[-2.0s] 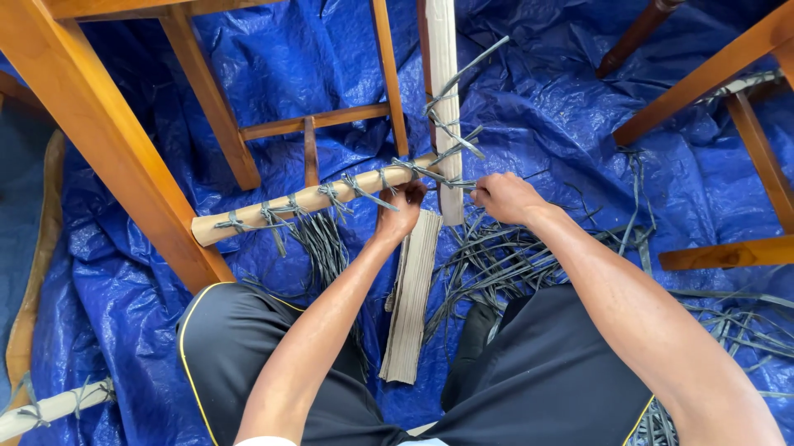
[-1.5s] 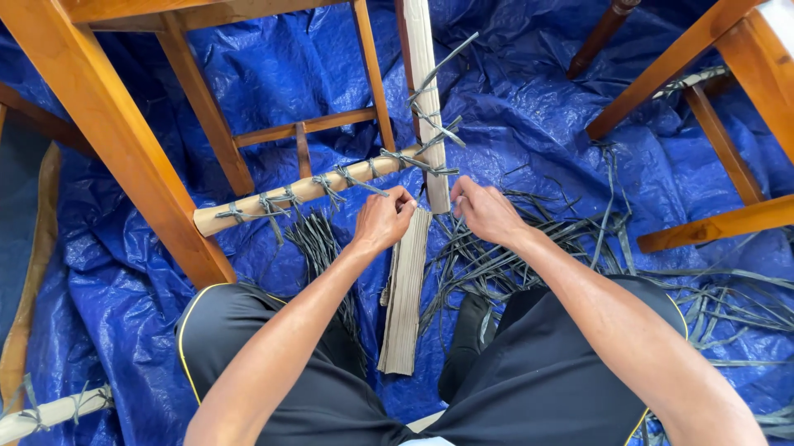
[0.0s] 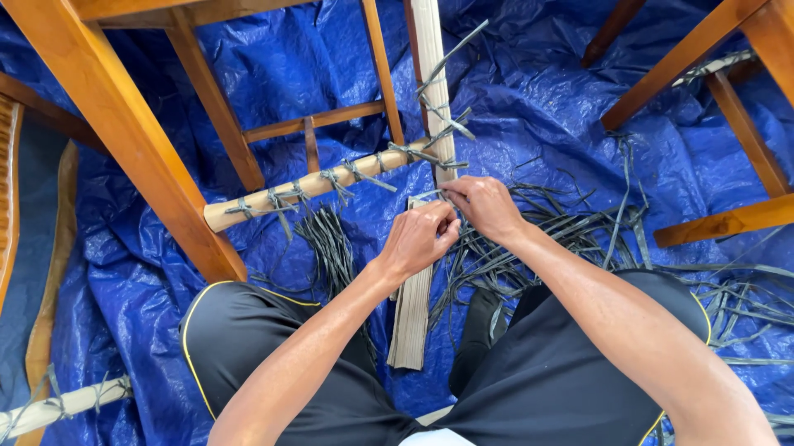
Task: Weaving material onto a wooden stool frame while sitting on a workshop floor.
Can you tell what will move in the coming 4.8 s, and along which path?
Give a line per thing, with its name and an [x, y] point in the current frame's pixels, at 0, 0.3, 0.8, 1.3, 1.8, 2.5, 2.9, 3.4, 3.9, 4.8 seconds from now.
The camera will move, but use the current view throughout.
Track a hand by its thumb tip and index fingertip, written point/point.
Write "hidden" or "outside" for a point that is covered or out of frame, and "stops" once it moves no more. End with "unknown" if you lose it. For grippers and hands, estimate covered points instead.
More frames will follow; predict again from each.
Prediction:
grey plastic tie strip: [434, 195] [447, 192] [442, 200] [445, 201] [443, 193] stops
left hand: [457, 223]/[449, 223] [456, 202]/[449, 204] [437, 203]/[437, 200] [444, 196]/[442, 213] [411, 189]/[414, 188] [409, 173]/[413, 174] [418, 179]/[422, 185] [440, 193]/[436, 192] [441, 196]/[437, 197] [440, 198]/[433, 199]
right hand: [448, 195]/[443, 185] [451, 207]/[443, 199] [449, 206]/[444, 202] [447, 208]/[453, 203] [463, 194]/[473, 195] [460, 194]/[461, 198] [460, 192]/[463, 195] [456, 190]/[459, 185] [456, 197]/[464, 192] [446, 191]/[447, 188]

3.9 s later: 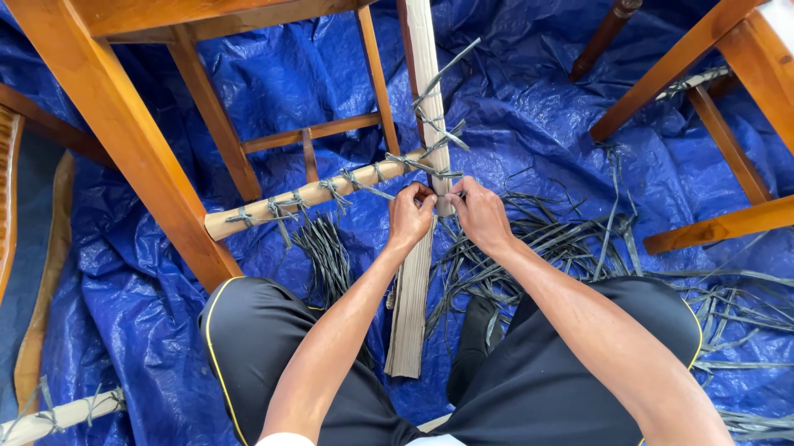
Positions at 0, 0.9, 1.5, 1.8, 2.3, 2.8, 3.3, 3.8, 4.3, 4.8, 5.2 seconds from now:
left hand: [435, 195]/[430, 196] [433, 196]/[427, 198] [435, 191]/[430, 191] [437, 187]/[429, 174] [430, 194]/[430, 184] [437, 198]/[436, 190] [439, 190]/[437, 199] [440, 193]/[442, 200] [420, 181]/[425, 185] [406, 183]/[409, 183] [357, 260]/[347, 253]
right hand: [449, 196]/[457, 191] [439, 189]/[440, 186] [440, 191]/[434, 184] [440, 194]/[437, 190] [439, 190]/[438, 187] [445, 199]/[445, 190] [450, 198]/[451, 192] [443, 200]/[452, 197] [446, 207]/[455, 204] [470, 195]/[505, 142] [493, 195]/[492, 166]

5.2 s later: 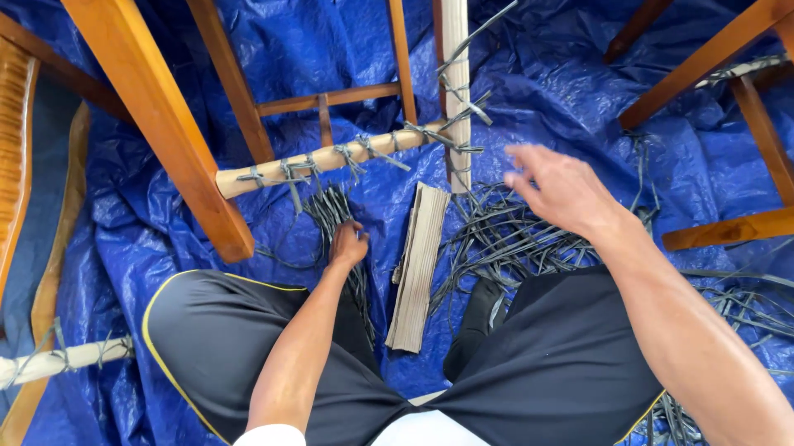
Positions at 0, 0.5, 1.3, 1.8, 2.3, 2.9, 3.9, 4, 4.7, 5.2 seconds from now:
grey plastic tie strip: hidden hidden hidden [344, 231] [427, 204] [419, 194] [432, 170] [459, 122] [476, 46] [441, 45]
left hand: [366, 234]/[357, 228] [343, 245]/[337, 237] [362, 249]/[348, 236] [357, 229]/[351, 224] [423, 215]/[421, 213] [437, 215]/[433, 211] [208, 342]/[207, 362] [210, 334]/[207, 353] [401, 71]/[398, 58] [417, 54]/[425, 47]
right hand: [511, 169]/[512, 140] [440, 193]/[439, 166] [445, 194]/[445, 169] [442, 195]/[443, 172] [437, 200]/[448, 199] [427, 200]/[424, 201] [428, 178]/[427, 187] [457, 132]/[453, 142] [492, 22]/[492, 22] [470, 41]/[464, 36]

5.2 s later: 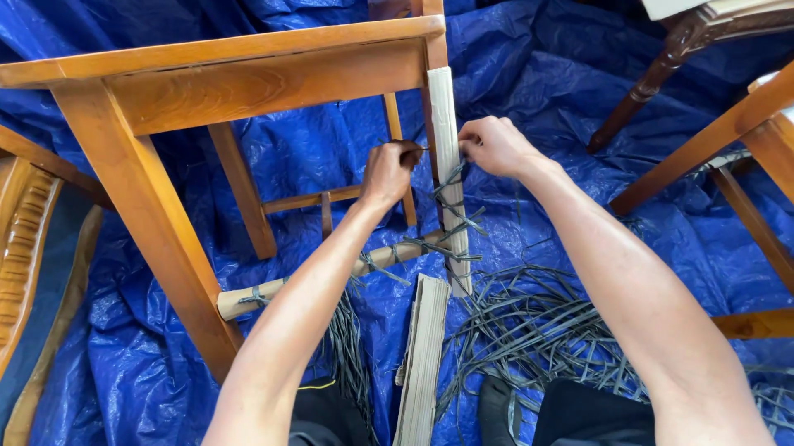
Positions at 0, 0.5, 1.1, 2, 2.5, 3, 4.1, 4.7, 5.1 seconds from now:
grey plastic tie strip: [437, 147] [432, 151] [448, 144] [453, 139] [444, 146] [444, 141] [454, 121] [451, 131] [447, 138]
left hand: [415, 155]/[422, 148] [408, 163]/[408, 162] [417, 164]/[416, 161] [460, 140]/[456, 135] [436, 141]/[431, 147] [437, 132]/[442, 146] [450, 134]/[437, 133] [446, 134]/[435, 134] [433, 136]/[421, 138]
right hand: [462, 145]/[457, 140] [494, 148]/[479, 152] [464, 152]/[466, 145] [451, 151]/[448, 145] [452, 152]/[445, 146] [447, 154]/[455, 148] [466, 127]/[474, 125] [451, 149]/[456, 141] [454, 138]/[458, 135]

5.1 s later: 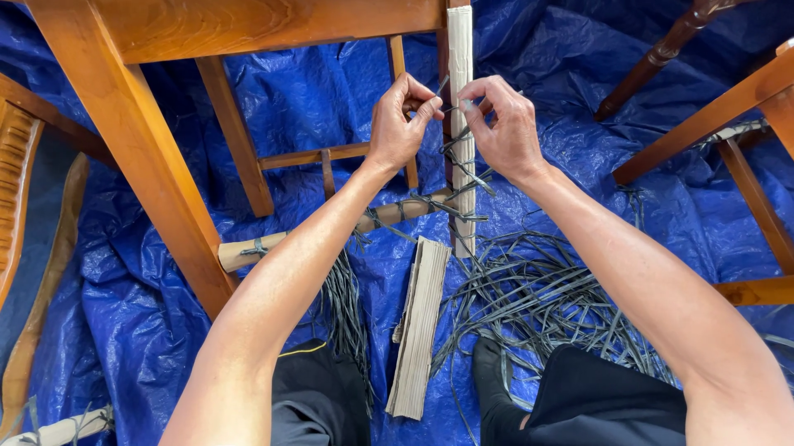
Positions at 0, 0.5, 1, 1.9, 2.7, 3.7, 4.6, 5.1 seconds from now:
grey plastic tie strip: [452, 107] [458, 109] [455, 115] [464, 124] [462, 117] [478, 136] stops
left hand: [440, 101]/[428, 102] [459, 107]/[449, 103] [451, 123]/[441, 116] [462, 127]/[461, 116] [453, 117]/[455, 107] outside [252, 207]/[257, 191] [219, 316]/[215, 301]
right hand: [463, 102]/[468, 99] [456, 109]/[460, 103] [456, 111]/[459, 109] [470, 127]/[475, 121] [470, 117]/[472, 114] [523, 145]/[526, 137] [469, 311]/[473, 288] [433, 267]/[434, 249]

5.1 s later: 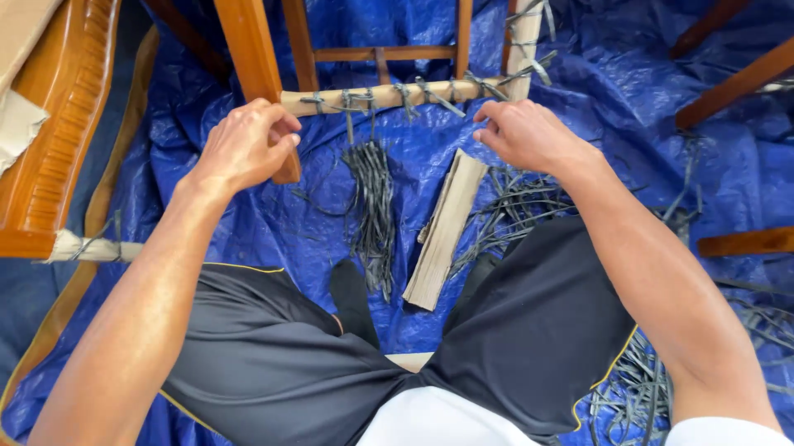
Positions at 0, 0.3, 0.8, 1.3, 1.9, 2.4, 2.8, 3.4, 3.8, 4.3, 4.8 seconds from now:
grey plastic tie strip: hidden hidden hidden [391, 213] [412, 168] [439, 177] [439, 163] [445, 157] [441, 145] [454, 87] outside
left hand: [292, 141]/[290, 130] [375, 198]/[372, 193] [399, 217]/[405, 208] [394, 221]/[395, 209] [405, 166]/[411, 161] [430, 173]/[434, 168] [439, 171]/[442, 167] [430, 162]/[433, 160] [417, 148]/[422, 148] [392, 104]/[398, 106] outside/[450, 0]
right hand: [479, 138]/[483, 125] [478, 131]/[483, 123] [490, 129]/[495, 123] [492, 124]/[497, 120] [486, 125]/[493, 124] [479, 139]/[482, 137] [454, 163]/[458, 172] [457, 154]/[462, 168] [453, 148]/[458, 149] [509, 78]/[502, 87] outside

